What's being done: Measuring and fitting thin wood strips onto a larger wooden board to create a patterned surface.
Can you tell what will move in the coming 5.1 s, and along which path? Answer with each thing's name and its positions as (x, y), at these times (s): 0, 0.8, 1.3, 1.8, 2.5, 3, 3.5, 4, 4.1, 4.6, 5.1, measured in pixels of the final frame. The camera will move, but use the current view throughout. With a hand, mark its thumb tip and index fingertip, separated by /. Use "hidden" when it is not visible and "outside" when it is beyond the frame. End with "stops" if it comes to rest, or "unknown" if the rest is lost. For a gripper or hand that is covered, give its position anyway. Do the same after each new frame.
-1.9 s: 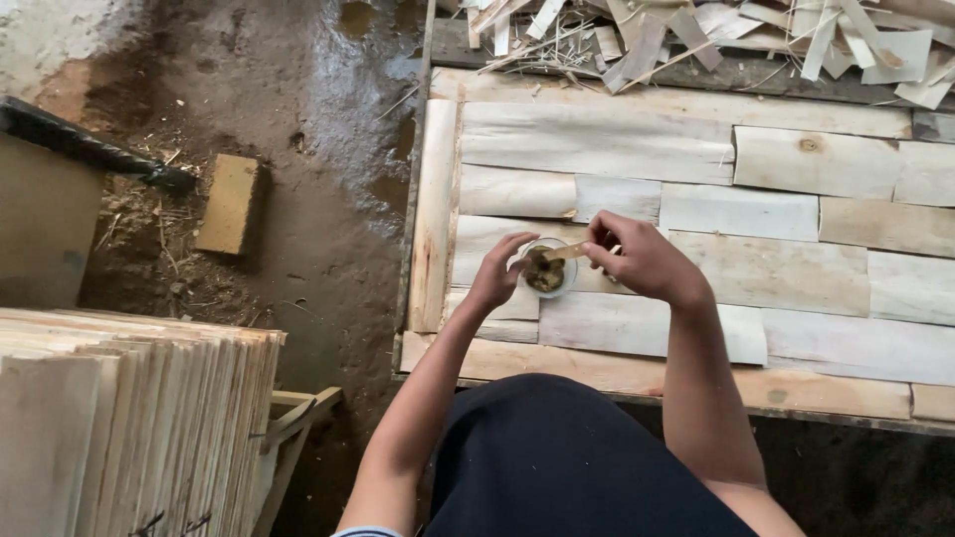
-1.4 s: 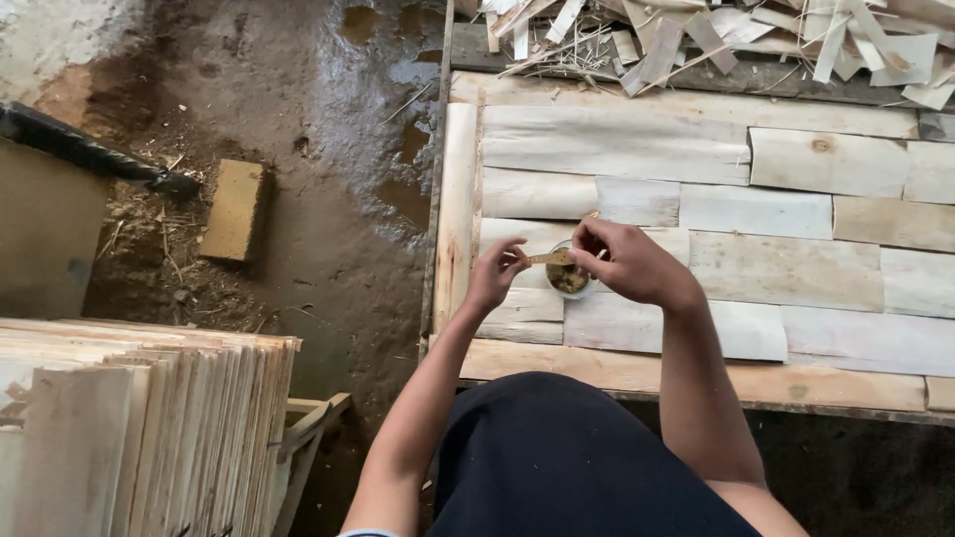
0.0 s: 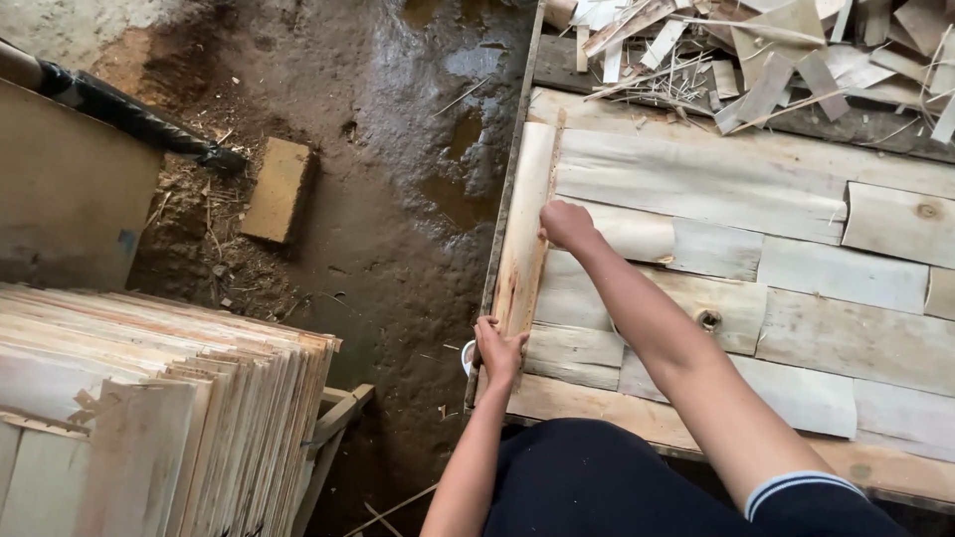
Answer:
long strip of brown paper tape: (534, 279) (533, 280) (532, 280) (532, 280) (530, 288) (531, 290) (529, 292) (528, 303) stops
left hand: (530, 337)/(497, 324) (527, 334)/(499, 324) (528, 334)/(500, 323) (528, 334)/(499, 324) (527, 333)/(499, 324) (525, 334)/(498, 324) (526, 334)/(500, 325) (522, 336)/(499, 327) (521, 335)/(500, 328) (519, 346)/(506, 336) (512, 358)/(526, 335)
right hand: (541, 238)/(552, 231) (539, 236)/(546, 235) (538, 236)/(544, 235) (537, 237)/(542, 230) (553, 277)/(533, 249) (551, 307)/(529, 274) (551, 324)/(526, 289) (548, 336)/(524, 306) (547, 340)/(523, 309) (542, 357)/(521, 322) (547, 343)/(530, 317)

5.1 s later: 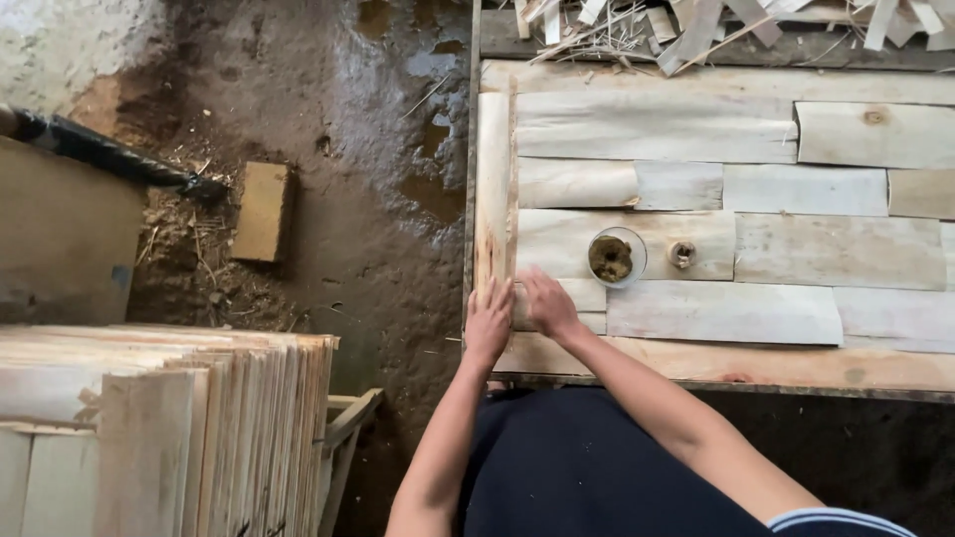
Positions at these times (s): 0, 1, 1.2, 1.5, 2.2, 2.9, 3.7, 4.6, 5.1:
small roll of brown paper tape: (682, 255) (682, 255) (682, 255) (682, 255) (682, 255) (672, 256) (624, 259) (607, 268) (606, 275)
left hand: (505, 315)/(515, 291) (505, 318)/(511, 307) (505, 318)/(515, 303) (506, 312)/(516, 303) (492, 298)/(483, 290) (600, 282)/(604, 263) (627, 275)/(614, 240) (618, 285)/(618, 244) (617, 291)/(622, 246)
right hand: (536, 295)/(516, 273) (496, 236)/(504, 207) (493, 231)/(507, 204) (539, 236)/(537, 239) (692, 271)/(713, 255) (671, 247)/(672, 238) (633, 283)/(641, 245) (623, 273)/(624, 255) (622, 283)/(627, 266)

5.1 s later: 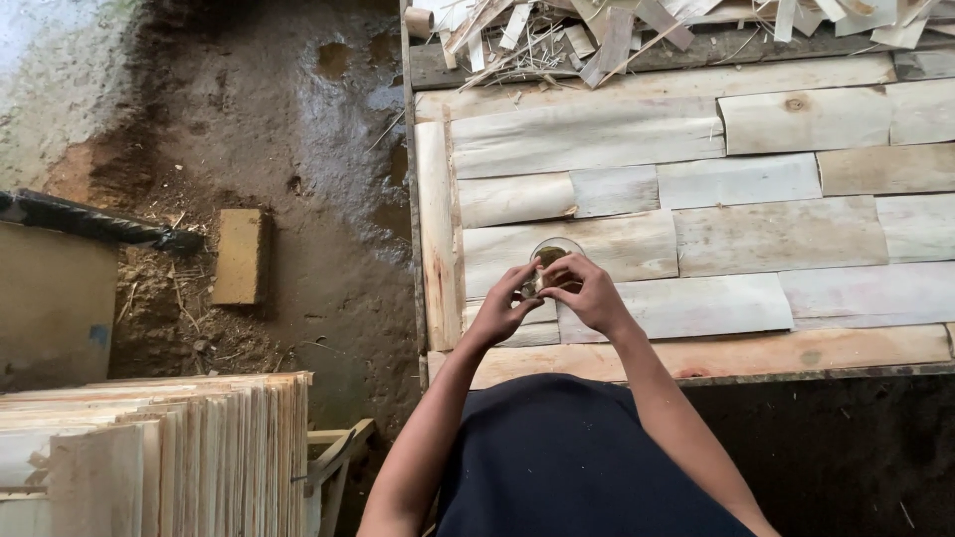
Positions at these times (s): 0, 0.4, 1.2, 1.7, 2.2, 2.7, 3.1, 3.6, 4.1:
small roll of brown paper tape: (528, 285) (531, 293) (534, 303) (535, 306) (531, 305) (529, 286) (513, 313) (483, 330) (452, 348)
short piece of brown paper tape: hidden hidden hidden hidden (593, 278) (610, 267) (547, 287) (537, 289) (533, 289)
left hand: (543, 300)/(540, 256) (550, 304)/(546, 275) (544, 303)/(550, 303) (544, 302)/(551, 307) (534, 283)/(541, 286) (544, 282)/(537, 280) (527, 309)/(520, 306) (495, 319)/(494, 319) (463, 337)/(461, 336)
right hand: (540, 292)/(543, 275) (550, 285)/(559, 274) (545, 306)/(549, 275) (546, 306)/(547, 287) (594, 281)/(610, 265) (609, 265)/(622, 255) (547, 288)/(548, 274) (557, 301)/(536, 289) (545, 309)/(526, 283)

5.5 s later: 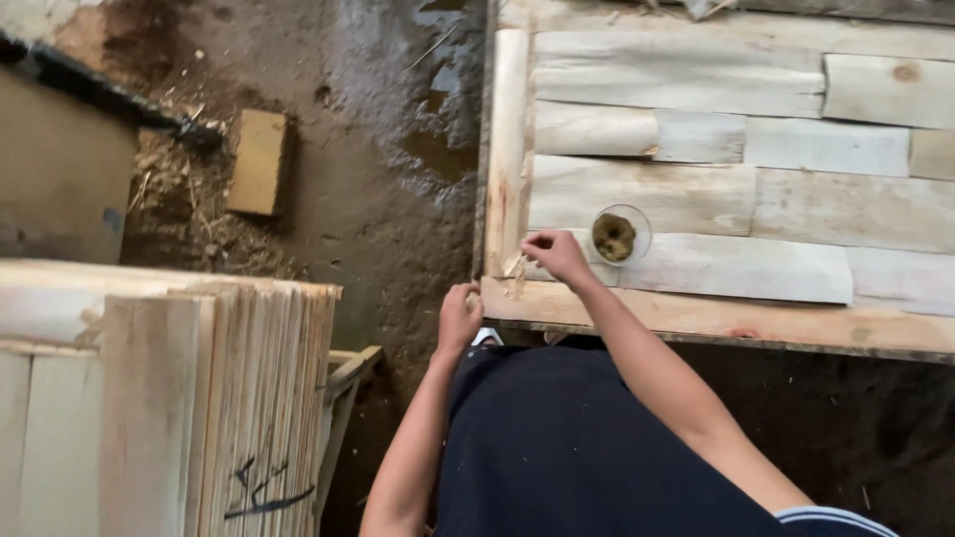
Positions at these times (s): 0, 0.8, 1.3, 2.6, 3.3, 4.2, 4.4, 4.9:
small roll of brown paper tape: (473, 301) hidden hidden hidden hidden hidden hidden (503, 277)
short piece of brown paper tape: (515, 265) (501, 282) (496, 282) hidden hidden (509, 291) stops
left hand: (480, 303)/(479, 291) (489, 320)/(493, 289) (488, 320)/(492, 291) (488, 320)/(493, 283) (493, 317)/(494, 283) (494, 301)/(493, 292) (492, 305)/(495, 294) (505, 298)/(505, 273)
right hand: (521, 249)/(523, 244) (505, 272)/(507, 266) (503, 270)/(507, 267) (515, 303)/(491, 278) (516, 304)/(494, 279) (615, 242)/(613, 232) (650, 230)/(666, 223) (627, 219)/(621, 215)

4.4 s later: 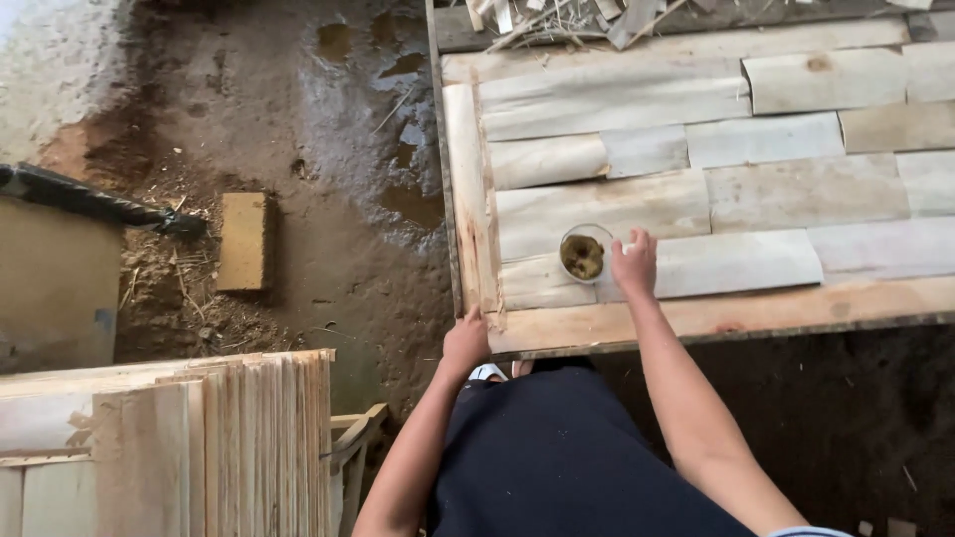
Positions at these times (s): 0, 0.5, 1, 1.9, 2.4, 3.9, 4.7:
clear plastic cup with brown sponge: (586, 254) (574, 255) (568, 241) stops
small roll of brown paper tape: hidden (485, 308) (517, 254) (539, 255) (535, 261) (539, 258) (520, 267)
short piece of brown paper tape: hidden hidden hidden hidden (557, 238) (553, 247) (575, 224)
left hand: (479, 337)/(481, 326) (490, 328)/(487, 304) (528, 273)/(519, 233) (553, 269)/(544, 241) (545, 253)/(551, 259) (555, 251)/(559, 248) (531, 274)/(527, 256)
right hand: (617, 240)/(631, 231) (593, 233)/(587, 230) (546, 233)/(539, 224) (556, 239)/(555, 230) (568, 223)/(572, 210) (553, 255)/(554, 236) (577, 225)/(587, 212)

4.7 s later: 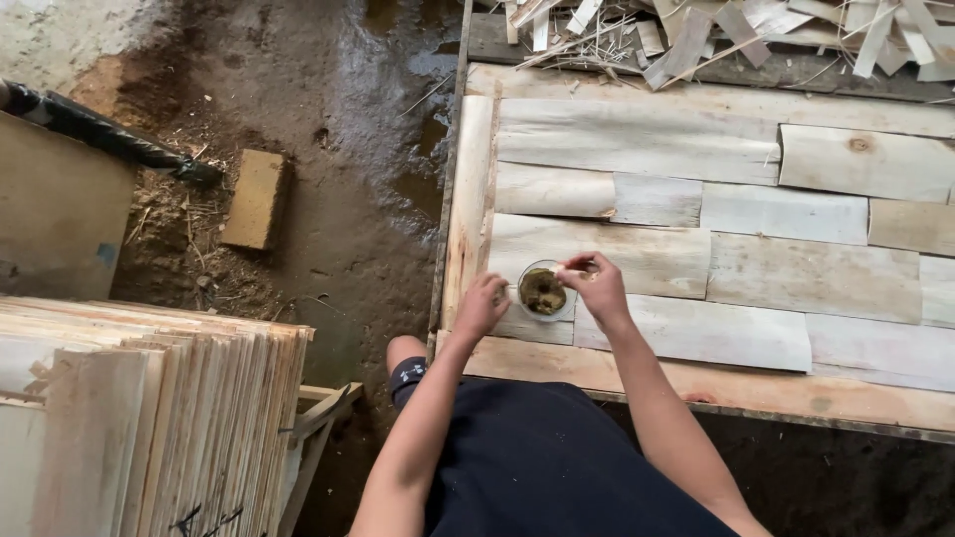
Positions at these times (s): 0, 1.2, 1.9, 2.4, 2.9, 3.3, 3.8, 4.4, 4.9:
short piece of brown paper tape: (557, 270) (536, 275) (537, 285) (537, 286) (534, 288) (535, 289) (540, 288) (567, 298) (582, 172)
left hand: (510, 303)/(509, 285) (516, 271)/(508, 255) (514, 279)/(509, 263) (551, 333)/(556, 289) (549, 334)/(552, 290) (549, 331)/(555, 289) (549, 333)/(556, 282) (544, 329)/(553, 278) (498, 221)/(503, 195)
right hand: (558, 271)/(571, 260) (554, 278)/(556, 278) (558, 294)/(556, 291) (557, 292)/(553, 293) (561, 295)/(557, 302) (565, 291)/(560, 304) (563, 293)/(558, 308) (579, 299)/(583, 302) (589, 182)/(587, 184)

